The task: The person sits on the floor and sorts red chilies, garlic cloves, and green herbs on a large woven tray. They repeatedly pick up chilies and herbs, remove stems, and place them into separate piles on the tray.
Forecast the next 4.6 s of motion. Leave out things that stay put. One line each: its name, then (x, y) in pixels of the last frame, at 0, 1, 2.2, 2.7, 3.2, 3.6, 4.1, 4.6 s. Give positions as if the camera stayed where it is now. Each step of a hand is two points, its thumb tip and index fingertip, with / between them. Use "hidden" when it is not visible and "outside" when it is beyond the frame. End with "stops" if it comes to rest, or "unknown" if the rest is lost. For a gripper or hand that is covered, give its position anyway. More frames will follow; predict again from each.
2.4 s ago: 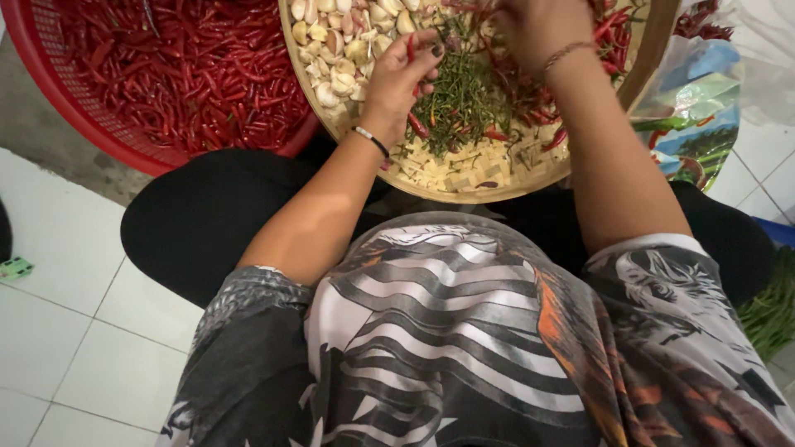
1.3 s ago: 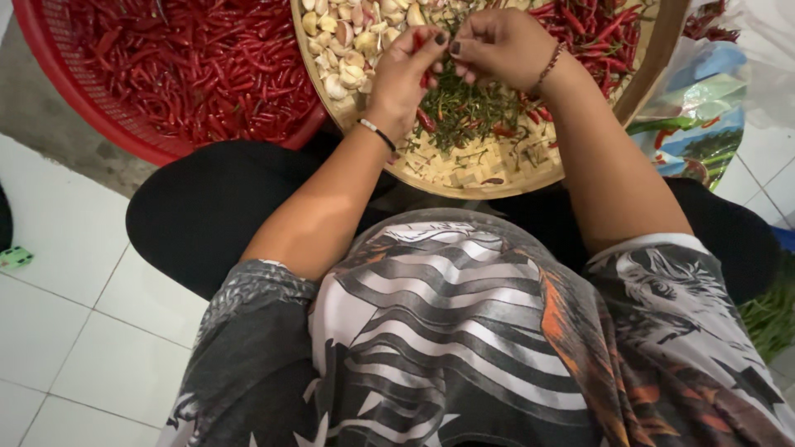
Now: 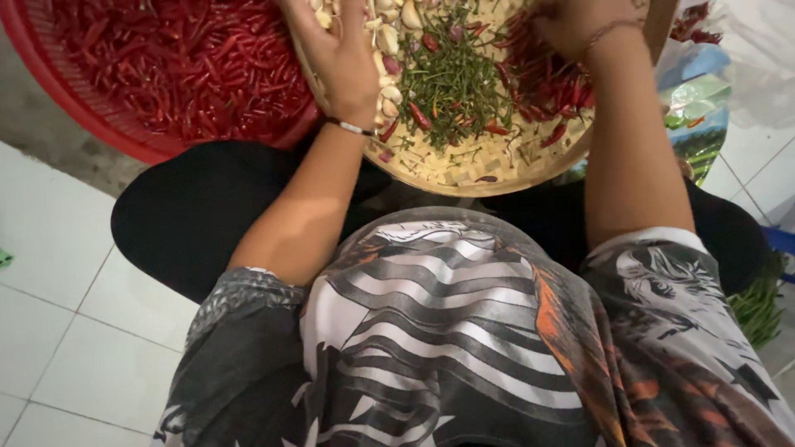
red chili: hidden hidden (486, 10) (438, 51) (396, 63) (408, 80) hidden hidden
red chili: hidden hidden hidden hidden hidden hidden (427, 50) (407, 80)
left hand: outside (447, 44)/(445, 13) (394, 21)/outside (428, 35)/(434, 42) (400, 36)/(409, 23) (420, 43)/(428, 34) (417, 34)/(422, 29) (409, 41)/(422, 45)

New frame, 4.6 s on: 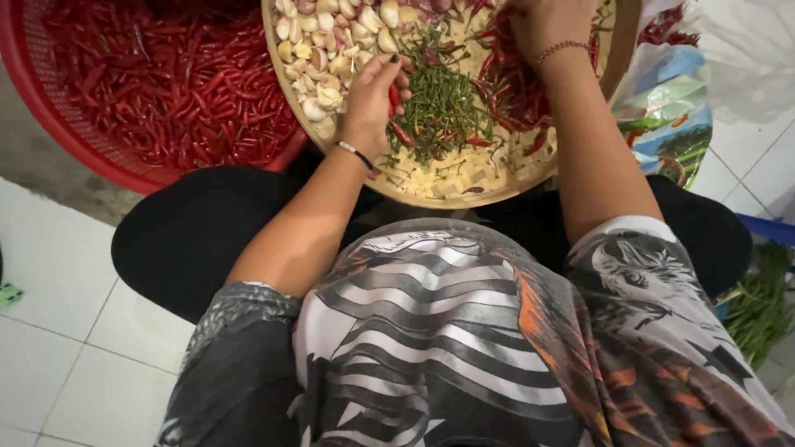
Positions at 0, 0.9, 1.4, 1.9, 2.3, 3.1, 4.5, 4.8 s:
red chili: (395, 97) (351, 77) (325, 65) hidden hidden hidden hidden hidden
red chili: hidden (466, 36) (329, 39) hidden hidden hidden hidden hidden
red chili: hidden hidden hidden hidden (432, 66) hidden (400, 93) (400, 89)
left hand: (394, 61)/(406, 64) (433, 74)/(438, 64) (307, 35)/(320, 36) (380, 40)/(304, 12) (432, 75)/(430, 74) (412, 66)/(415, 66) (406, 66)/(417, 69) (417, 72)/(422, 61)
right hand: (520, 13)/(519, 8) (479, 35)/(471, 23) unknown

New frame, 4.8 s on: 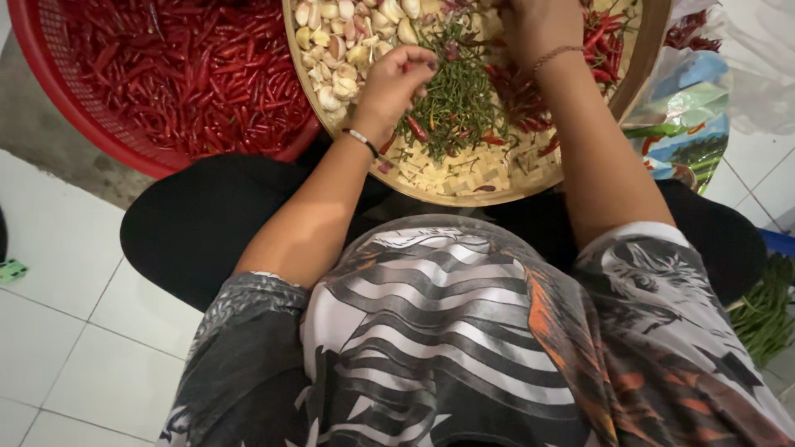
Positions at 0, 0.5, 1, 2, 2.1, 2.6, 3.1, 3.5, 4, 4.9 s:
left hand: (430, 68)/(436, 58) (445, 64)/(446, 66) (447, 69)/(443, 57) (428, 59)/(435, 54) (438, 64)/(441, 56) (365, 26)/(368, 27) (370, 26)/(351, 17) (461, 72)/(455, 63) (410, 51)/(416, 50) (446, 62)/(450, 49)
right hand: (508, 9)/(502, 1) (485, 31)/(479, 20) (481, 30)/(482, 23) (477, 36)/(479, 30) (470, 38)/(472, 37) (497, 26)/(499, 21) (497, 47)/(498, 39) (464, 56)/(470, 58) (541, 37)/(542, 33) (469, 61)/(460, 46)

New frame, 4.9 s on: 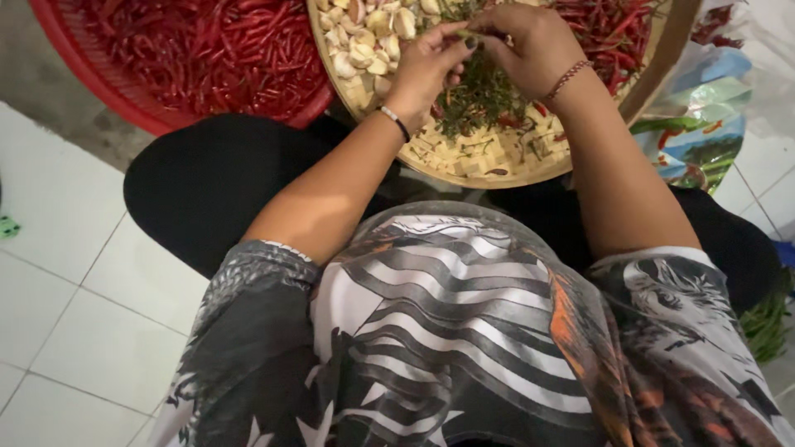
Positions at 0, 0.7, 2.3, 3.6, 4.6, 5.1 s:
green chili: (452, 27) (436, 22) outside stops
left hand: (467, 44)/(471, 31) (421, 4)/(431, 2) (465, 48)/(463, 11) (421, 10)/outside outside (449, 32)/(458, 3)
right hand: (492, 45)/(484, 28) (479, 53)/(484, 38) (492, 25)/(492, 15) outside outside unknown

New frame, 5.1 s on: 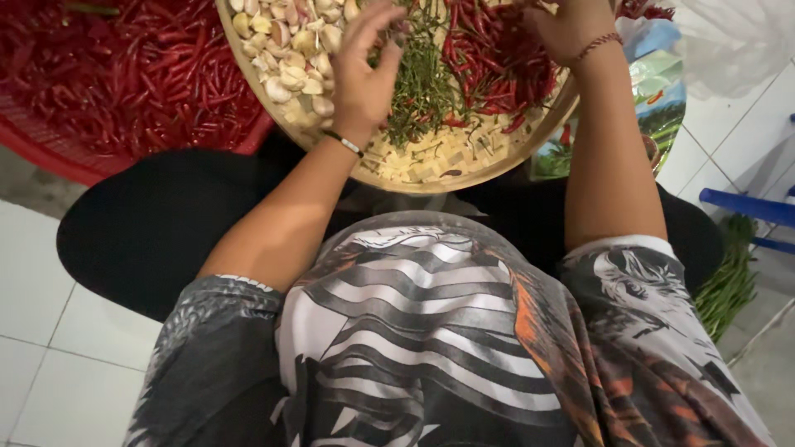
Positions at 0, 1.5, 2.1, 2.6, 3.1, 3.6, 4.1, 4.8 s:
red chili: hidden (437, 37) (409, 41) (406, 59) (395, 62) (398, 65) (400, 68) (392, 70)
left hand: (397, 39)/(402, 9) (445, 86)/(455, 76) (404, 52)/(408, 41) (396, 42)/(404, 54) (395, 43)/(409, 42) (434, 75)/(436, 77) (400, 48)/(414, 46) (425, 61)/(420, 65)

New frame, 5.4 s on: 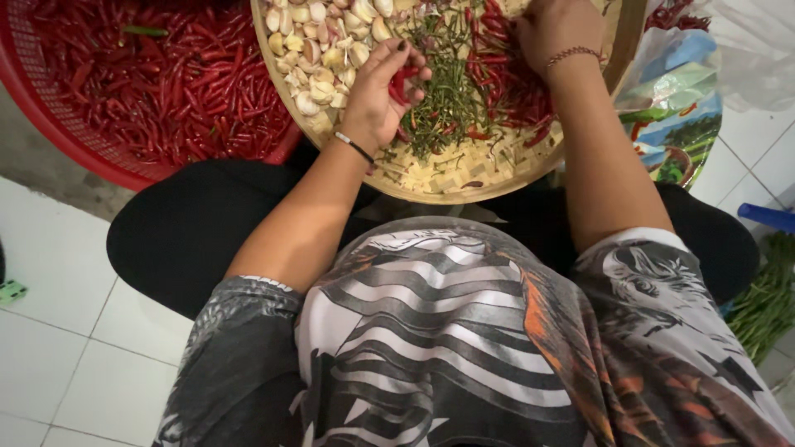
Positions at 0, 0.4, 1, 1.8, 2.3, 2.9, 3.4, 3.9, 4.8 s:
red chili: hidden hidden (416, 64) (328, 67) hidden hidden hidden hidden hidden
red chili: hidden hidden hidden hidden hidden hidden hidden (440, 74) (396, 60)
left hand: (400, 50)/(408, 48) (422, 57)/(427, 53) (397, 35)/(409, 59) (307, 25)/(313, 45) unknown
right hand: (519, 17)/(526, 14) (507, 1)/outside (430, 62)/(432, 74) unknown

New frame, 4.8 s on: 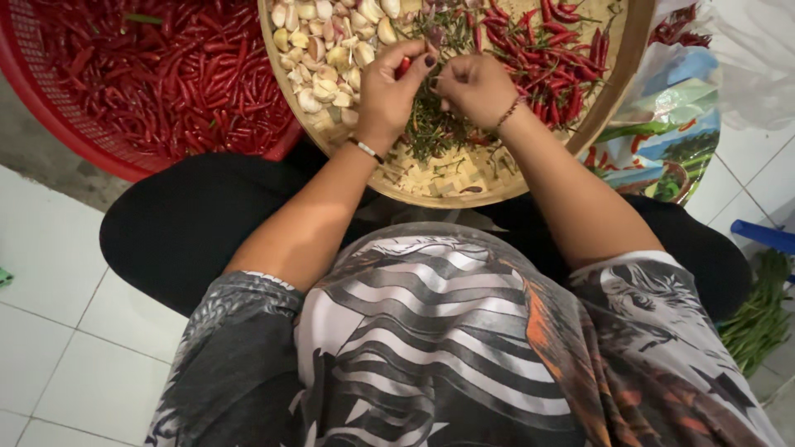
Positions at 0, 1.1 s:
right hand: (438, 84)/(446, 93) (482, 31)/(477, 30)

